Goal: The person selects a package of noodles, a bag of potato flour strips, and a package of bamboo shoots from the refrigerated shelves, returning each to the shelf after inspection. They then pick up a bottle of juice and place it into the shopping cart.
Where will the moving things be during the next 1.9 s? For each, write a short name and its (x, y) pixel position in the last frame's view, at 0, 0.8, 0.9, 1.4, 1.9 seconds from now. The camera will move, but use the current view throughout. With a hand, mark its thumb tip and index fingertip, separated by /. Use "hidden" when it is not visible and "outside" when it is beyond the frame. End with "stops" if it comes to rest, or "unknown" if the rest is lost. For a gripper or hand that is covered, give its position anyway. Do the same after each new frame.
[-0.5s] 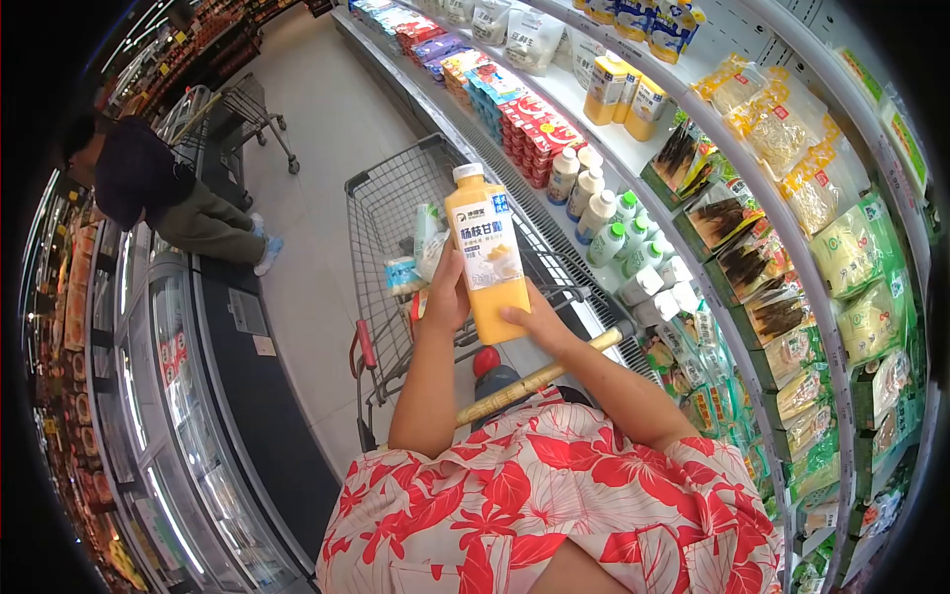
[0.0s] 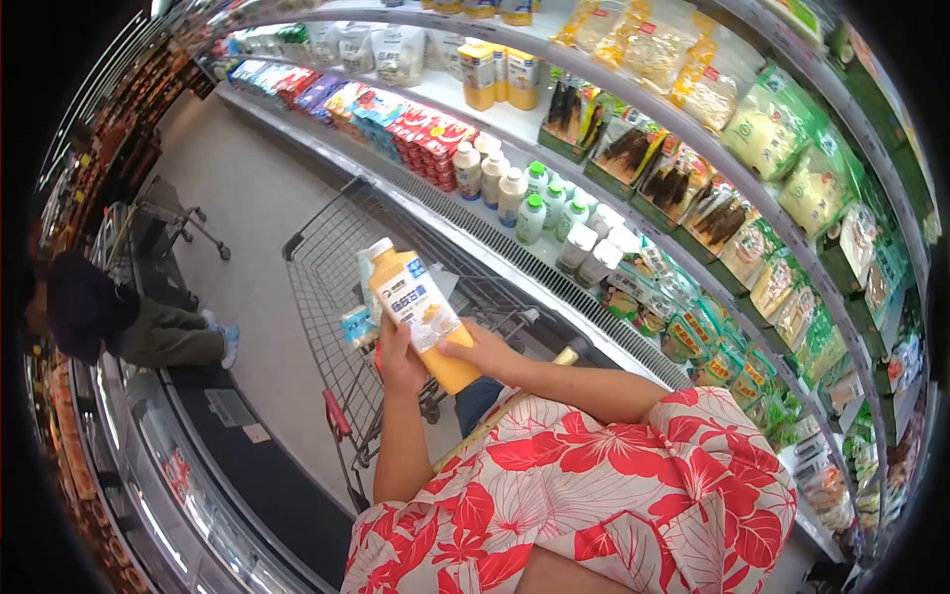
orange juice bottle with white cap: (423, 318) (454, 315) (452, 314) (446, 315) (442, 317)
left hand: (401, 324)/(401, 294) (433, 315)/(433, 290) (426, 313)/(431, 291) (406, 310)/(425, 292) (414, 310)/(422, 292)
right hand: (441, 345)/(443, 328) (468, 342)/(472, 325) (466, 343)/(468, 329) (461, 348)/(464, 325) (461, 358)/(467, 320)

